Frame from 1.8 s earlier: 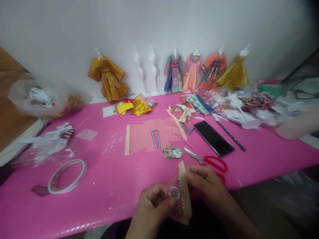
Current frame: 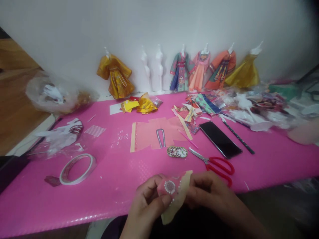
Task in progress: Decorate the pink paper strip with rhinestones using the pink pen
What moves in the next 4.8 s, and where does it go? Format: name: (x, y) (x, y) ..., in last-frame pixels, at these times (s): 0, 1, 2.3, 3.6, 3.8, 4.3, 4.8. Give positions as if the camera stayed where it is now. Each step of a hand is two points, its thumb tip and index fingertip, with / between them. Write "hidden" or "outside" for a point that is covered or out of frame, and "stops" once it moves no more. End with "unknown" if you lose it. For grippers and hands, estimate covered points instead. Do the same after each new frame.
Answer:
pink paper strip with cream edge and circle motifs: (175, 193) (177, 195) (177, 183) stops
left hand: (173, 195)/(168, 199) (167, 187)/(166, 175) (184, 196)/(187, 187) (183, 200)/(187, 195) (184, 202)/(188, 195) (184, 200)/(183, 200) (183, 202)/(182, 201)
right hand: (182, 186)/(190, 202) (177, 205)/(186, 212) (176, 192)/(186, 199) (175, 204)/(179, 199) (175, 204)/(179, 199) (175, 206)/(181, 200) (176, 206)/(178, 199)

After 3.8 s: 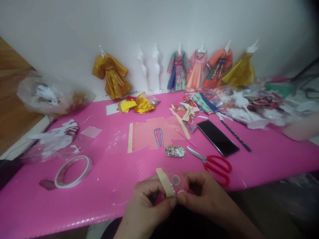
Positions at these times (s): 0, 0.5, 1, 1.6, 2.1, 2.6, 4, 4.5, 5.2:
pink paper strip with cream edge and circle motifs: (173, 183) (174, 184) (174, 184) (173, 185) (171, 188) (169, 182) (178, 194) (156, 172) (162, 172)
left hand: (182, 202)/(185, 196) (182, 200)/(181, 200) (181, 202)/(180, 202) (183, 205)/(185, 202) (177, 196)/(175, 198) (179, 192)/(176, 198) (180, 199)/(176, 198) (156, 169)/(157, 174) (162, 171)/(166, 170)
right hand: (173, 205)/(177, 200) (173, 207)/(179, 201) (173, 207)/(176, 200) (174, 206)/(175, 199) (179, 188)/(182, 192) (185, 196)/(178, 198) (188, 186)/(195, 198) (212, 155)/(213, 160) (200, 161)/(200, 165)

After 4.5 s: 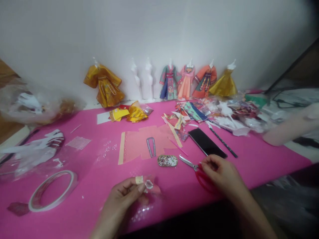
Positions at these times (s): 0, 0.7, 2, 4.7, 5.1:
pink paper strip with cream edge and circle motifs: (148, 185) (154, 185) (164, 194) hidden (137, 154)
left hand: (148, 182)/(149, 188) (154, 184)/(158, 182) (158, 187)/(167, 187) unknown
right hand: (203, 164)/(205, 169) (192, 171)/(192, 175) (180, 191)/(182, 198) (86, 129)/(86, 125) (172, 142)/(174, 139)

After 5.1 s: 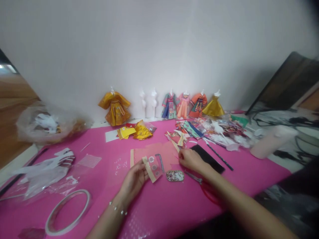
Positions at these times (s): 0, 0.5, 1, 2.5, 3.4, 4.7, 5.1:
thin pink pen: hidden hidden hidden (206, 178) (194, 186) (185, 182) (183, 180)
small oval rhinestone tray: (175, 176) (175, 176) (175, 176) (175, 176) (175, 176) (169, 180) (166, 179)
left hand: (149, 166)/(152, 159) (150, 164)/(154, 159) (143, 159)/(146, 155) (144, 166)/(149, 159) (145, 166)/(150, 160) stops
right hand: (178, 158)/(179, 155) (179, 153)/(179, 150) (182, 147)/(182, 145) (200, 175)/(198, 176) (193, 189)/(190, 193) (178, 185)/(180, 182) (178, 184)/(175, 177)

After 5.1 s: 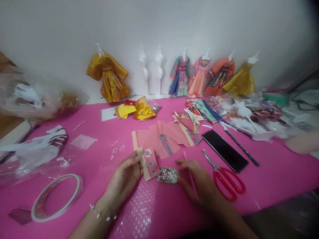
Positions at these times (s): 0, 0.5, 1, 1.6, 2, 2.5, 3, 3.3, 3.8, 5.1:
pink paper strip with cream edge and circle motifs: (149, 163) (149, 164) (150, 163) (152, 165) (154, 166) (153, 166) (154, 166) (157, 170) (161, 172) (161, 172)
thin pink pen: (191, 175) hidden hidden (189, 166) (185, 168) (184, 169) (185, 168) (194, 165) (193, 163) (193, 166)
left hand: (143, 157)/(150, 150) (144, 157)/(150, 151) (144, 157)/(150, 151) (145, 159)/(154, 152) (147, 161)/(157, 152) (148, 162)/(157, 152) (148, 163)/(157, 153) (152, 166)/(161, 155) (158, 170)/(168, 161) (159, 169)/(171, 163)

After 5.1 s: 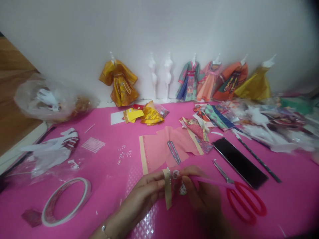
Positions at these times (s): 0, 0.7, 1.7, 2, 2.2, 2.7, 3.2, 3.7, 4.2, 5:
pink paper strip with cream edge and circle motifs: (171, 185) (170, 184) (161, 173) (162, 174) (162, 174) (162, 174) (167, 181) (177, 190) stops
thin pink pen: (207, 181) (206, 182) (196, 178) (195, 178) (194, 178) (194, 179) (203, 177) (219, 187) (214, 188) (212, 186)
left hand: (169, 181)/(181, 174) (168, 178)/(180, 178) (153, 163)/(162, 161) (154, 165)/(163, 162) (155, 164)/(163, 163) (155, 165)/(162, 165) (160, 169)/(170, 168) (168, 181)/(182, 181) stops
right hand: (185, 177)/(181, 176) (184, 178)/(179, 176) (189, 180)/(186, 184) (188, 181)/(185, 185) (187, 180)/(184, 185) (187, 182)/(184, 185) (195, 177)/(191, 180) (191, 183)/(188, 183) (190, 183)/(187, 183) (188, 183)/(185, 182)

